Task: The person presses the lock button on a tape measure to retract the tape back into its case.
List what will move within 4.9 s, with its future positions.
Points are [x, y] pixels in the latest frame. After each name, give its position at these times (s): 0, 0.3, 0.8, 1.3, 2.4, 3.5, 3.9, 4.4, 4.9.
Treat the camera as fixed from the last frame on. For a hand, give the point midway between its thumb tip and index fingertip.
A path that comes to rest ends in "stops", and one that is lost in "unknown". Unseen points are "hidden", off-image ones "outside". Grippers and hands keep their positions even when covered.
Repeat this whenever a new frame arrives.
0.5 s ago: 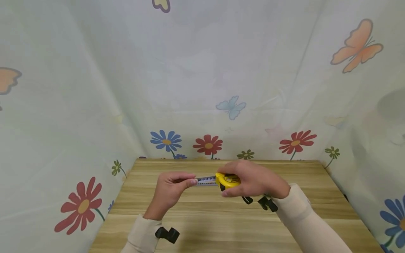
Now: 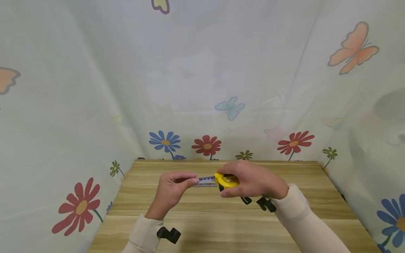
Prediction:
yellow tape measure: [227, 181] [225, 180] [224, 180] [224, 180] [222, 182] [220, 184] [215, 190] [204, 199] [196, 212]
left hand: [194, 176] [194, 176] [194, 175] [196, 175] [198, 176] [201, 178] [207, 184] [201, 194] [191, 206]
right hand: [214, 185] [213, 184] [211, 185] [211, 185] [209, 187] [206, 189] [203, 195] [194, 203] [187, 213]

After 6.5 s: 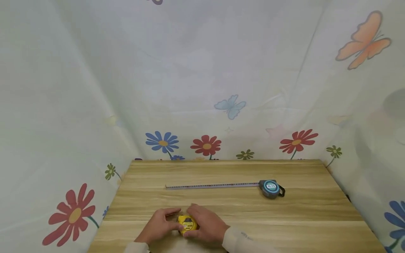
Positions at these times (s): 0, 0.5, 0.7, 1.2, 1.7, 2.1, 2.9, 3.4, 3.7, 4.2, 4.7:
blue and gray tape measure: [270, 188] [270, 188] [270, 188] [270, 188] [265, 186] [264, 186] [265, 187] [273, 183] [279, 179] [285, 176] [286, 176]
left hand: [180, 215] [174, 195] [172, 192] [167, 185] [162, 185] [164, 184] [165, 188] [164, 183] [162, 179] [158, 174] [155, 175]
right hand: [181, 220] [201, 195] [210, 189] [239, 179] [253, 181] [254, 183] [255, 185] [261, 180] [267, 177] [273, 174] [273, 175]

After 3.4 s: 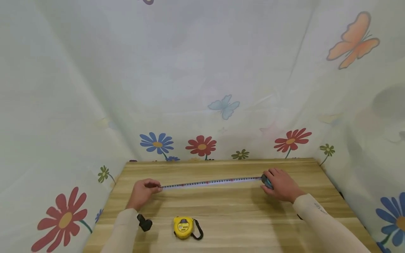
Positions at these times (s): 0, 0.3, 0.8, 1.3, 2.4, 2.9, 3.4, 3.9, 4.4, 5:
blue and gray tape measure: [268, 182] [273, 178] [279, 175] [280, 176] [278, 175] [279, 175] [278, 176] stops
left hand: [159, 185] [157, 180] [153, 176] [150, 177] [151, 176] [153, 177] stops
right hand: [257, 179] [262, 176] [268, 174] [268, 174] [266, 173] stops

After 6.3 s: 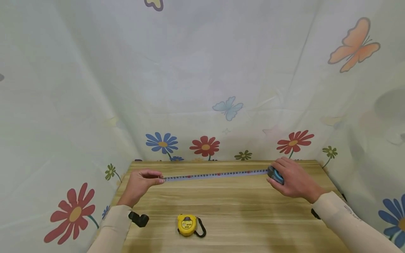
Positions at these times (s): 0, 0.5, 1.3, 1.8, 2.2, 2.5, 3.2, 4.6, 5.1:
left hand: [161, 176] [162, 176] [162, 176] [163, 176] [164, 176] [165, 176] [166, 176] [169, 175] [172, 174]

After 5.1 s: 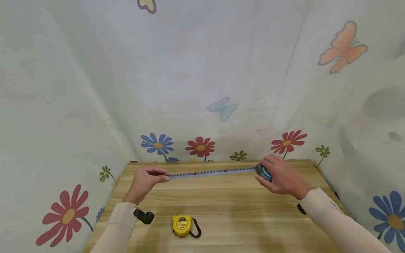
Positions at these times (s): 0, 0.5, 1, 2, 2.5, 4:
left hand: [167, 174] [171, 172] [172, 171] [175, 172] [176, 172] [182, 173]

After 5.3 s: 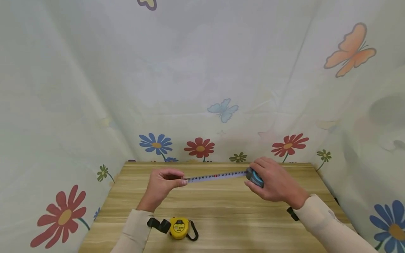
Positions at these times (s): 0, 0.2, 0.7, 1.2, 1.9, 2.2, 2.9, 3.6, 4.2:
blue and gray tape measure: [255, 177] [255, 178] [253, 178] [251, 178] [249, 179] stops
right hand: [242, 176] [241, 175] [240, 176] [239, 177] [236, 177] [235, 177] [233, 177] [234, 179] [233, 180]

